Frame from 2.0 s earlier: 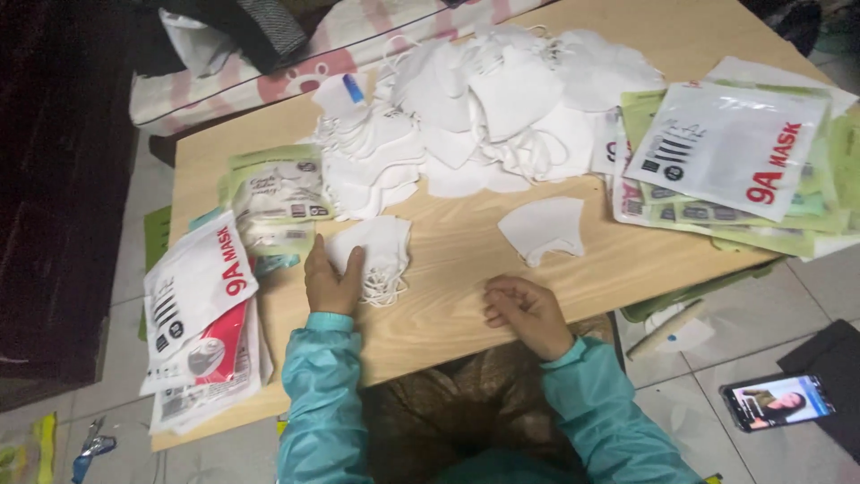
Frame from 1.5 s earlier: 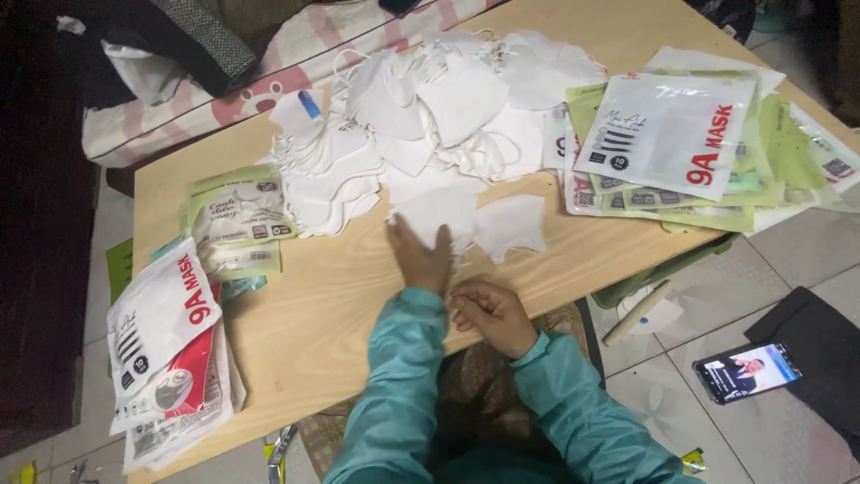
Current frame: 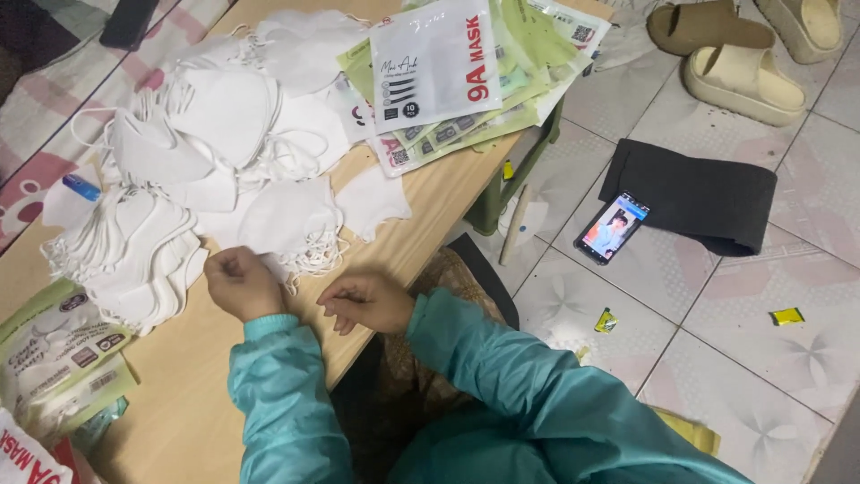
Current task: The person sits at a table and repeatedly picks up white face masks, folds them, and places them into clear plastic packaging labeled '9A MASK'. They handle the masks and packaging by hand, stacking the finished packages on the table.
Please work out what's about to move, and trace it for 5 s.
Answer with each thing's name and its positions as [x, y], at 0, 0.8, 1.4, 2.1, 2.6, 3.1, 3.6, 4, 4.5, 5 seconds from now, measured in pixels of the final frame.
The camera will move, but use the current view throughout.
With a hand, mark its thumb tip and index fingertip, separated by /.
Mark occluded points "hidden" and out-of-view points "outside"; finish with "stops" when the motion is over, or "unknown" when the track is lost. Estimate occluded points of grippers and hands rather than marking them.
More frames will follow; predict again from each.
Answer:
thin bunch of white face masks: [372, 202] [372, 202] [372, 202] [372, 202] [366, 210] [278, 349] [274, 356] [276, 360] [281, 358] [288, 355]
aligned bunch of white face masks: hidden [294, 334] [307, 342] [305, 348] [311, 345] [296, 364] [294, 356] [294, 358] [298, 355] [304, 352]
left hand: [241, 255]/[239, 253] [255, 365]/[242, 350] [257, 360]/[254, 353] [256, 364]/[257, 353] [257, 360]/[256, 351] [252, 363]/[227, 349] [242, 374]/[238, 352] [219, 390]/[227, 356] [259, 366]/[234, 350] [256, 365]/[249, 349]
right hand: [330, 305]/[322, 298] [333, 297]/[323, 285] [292, 229]/[295, 222] [308, 313]/[305, 301] [370, 242]/[375, 229] [307, 372]/[297, 354] [322, 336]/[325, 325] [323, 345]/[327, 320] [303, 290]/[298, 275] [308, 253]/[303, 237]

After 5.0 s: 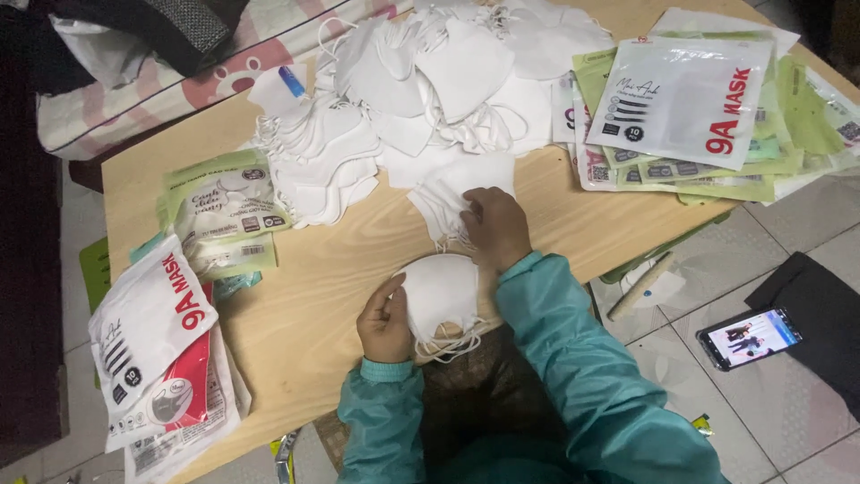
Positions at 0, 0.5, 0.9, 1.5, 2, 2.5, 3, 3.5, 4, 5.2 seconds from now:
aligned bunch of white face masks: [439, 297] [437, 298] [420, 303] [430, 298] [410, 289] [430, 297] [422, 294] [431, 298] stops
left hand: [396, 288]/[397, 271] [393, 287]/[398, 275] [401, 290]/[397, 277] [395, 290]/[396, 281] [391, 287]/[388, 277] [395, 293]/[387, 277] [381, 289]/[392, 278] [398, 293]/[394, 279] [397, 294]/[396, 281] [387, 292]/[397, 297]
right hand: [466, 213]/[466, 197] [476, 277]/[462, 259] [422, 287]/[418, 269] [472, 225]/[472, 236] [418, 293]/[434, 309] [467, 217]/[466, 219] [424, 322]/[428, 320] [452, 228]/[449, 219] [475, 226]/[466, 221] [465, 237]/[463, 228]

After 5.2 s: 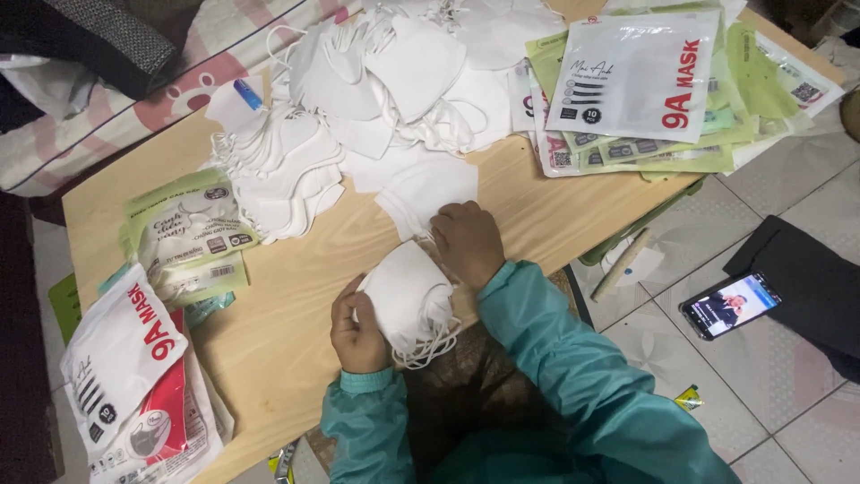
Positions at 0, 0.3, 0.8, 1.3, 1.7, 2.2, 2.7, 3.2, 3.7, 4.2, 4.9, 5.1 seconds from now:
right hand: [435, 233]/[434, 224] [431, 249]/[425, 240] [414, 299]/[407, 293] [422, 219]/[420, 214] [419, 261]/[423, 256] [406, 342]/[408, 340] [429, 313]/[421, 306] [410, 273]/[406, 268] [426, 218]/[426, 212] [396, 325]/[399, 318] [421, 218]/[424, 223] [430, 212]/[427, 206]

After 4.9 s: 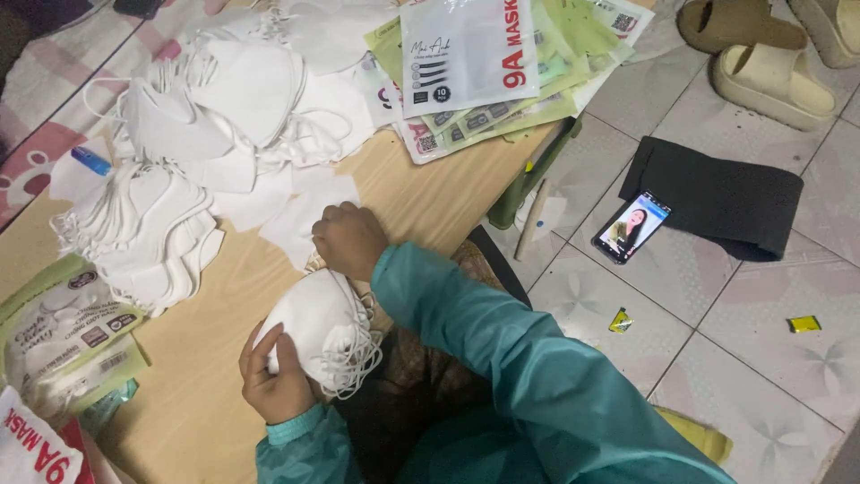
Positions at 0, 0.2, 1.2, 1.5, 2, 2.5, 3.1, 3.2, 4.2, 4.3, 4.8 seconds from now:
stack of white face masks: [302, 219] [302, 219] [302, 219] [303, 253] [305, 317] [328, 192] [342, 192] stops
aligned bunch of white face masks: [322, 327] [323, 324] [312, 329] [310, 332] [230, 355] [268, 317] [299, 276] stops
left hand: [282, 338]/[281, 331] [279, 335]/[281, 329] [278, 332]/[260, 326] [258, 341]/[264, 326] [205, 389]/[218, 371] [237, 331]/[237, 321] [277, 291]/[272, 274] [280, 291]/[274, 275] [267, 283]/[273, 272] [256, 281]/[277, 265] [266, 286]/[263, 278]
right hand: [315, 237]/[322, 240] [312, 230]/[309, 225] [319, 237]/[316, 233] [299, 263]/[305, 261] [292, 404]/[307, 407] [329, 248]/[326, 246] [351, 209]/[350, 202] [352, 209]/[350, 203] [337, 229]/[342, 220] [323, 254]/[321, 242] [337, 233]/[335, 211]

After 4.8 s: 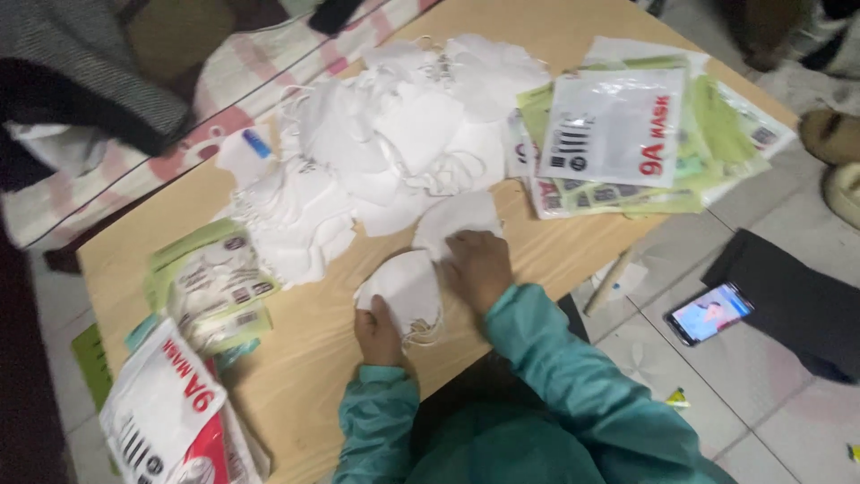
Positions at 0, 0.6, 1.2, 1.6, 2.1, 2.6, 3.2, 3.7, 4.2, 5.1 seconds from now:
left hand: [378, 296]/[373, 286] [382, 300]/[396, 286] [385, 306]/[379, 289] [384, 303]/[385, 292] [381, 305]/[371, 293] [387, 306]/[378, 294] [395, 309]/[391, 299] [399, 298]/[410, 294] [383, 307]/[382, 302] [384, 307]/[386, 299]
right hand: [446, 264]/[447, 243] [430, 291]/[431, 295] [449, 264]/[452, 248] [444, 264]/[445, 260] [439, 264]/[440, 245] [454, 264]/[456, 256] [467, 265]/[463, 257] [430, 284]/[422, 276] [445, 272]/[446, 254] [441, 265]/[441, 260]

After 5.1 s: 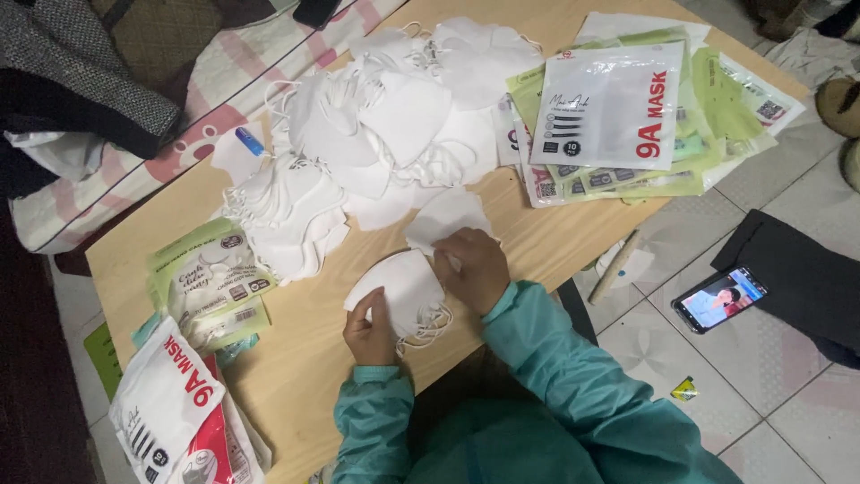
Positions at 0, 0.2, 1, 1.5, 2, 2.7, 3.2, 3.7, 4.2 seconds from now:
aligned bunch of white face masks: [399, 292] [383, 298] [397, 294] [399, 296] [398, 296] [392, 296] [402, 294] stops
left hand: [380, 299]/[381, 291] [366, 302]/[384, 290] [381, 299]/[378, 289] [382, 300]/[380, 290] [381, 301]/[379, 290] [362, 305]/[372, 298] [381, 296]/[342, 285] [384, 295]/[357, 281] [381, 295]/[374, 287]
right hand: [434, 255]/[435, 251] [392, 312]/[395, 307] [451, 248]/[448, 243] [460, 253]/[457, 245] [474, 235]/[482, 206] [428, 267]/[426, 261] [454, 230]/[463, 206] [447, 220]/[450, 209] [417, 252]/[417, 244]

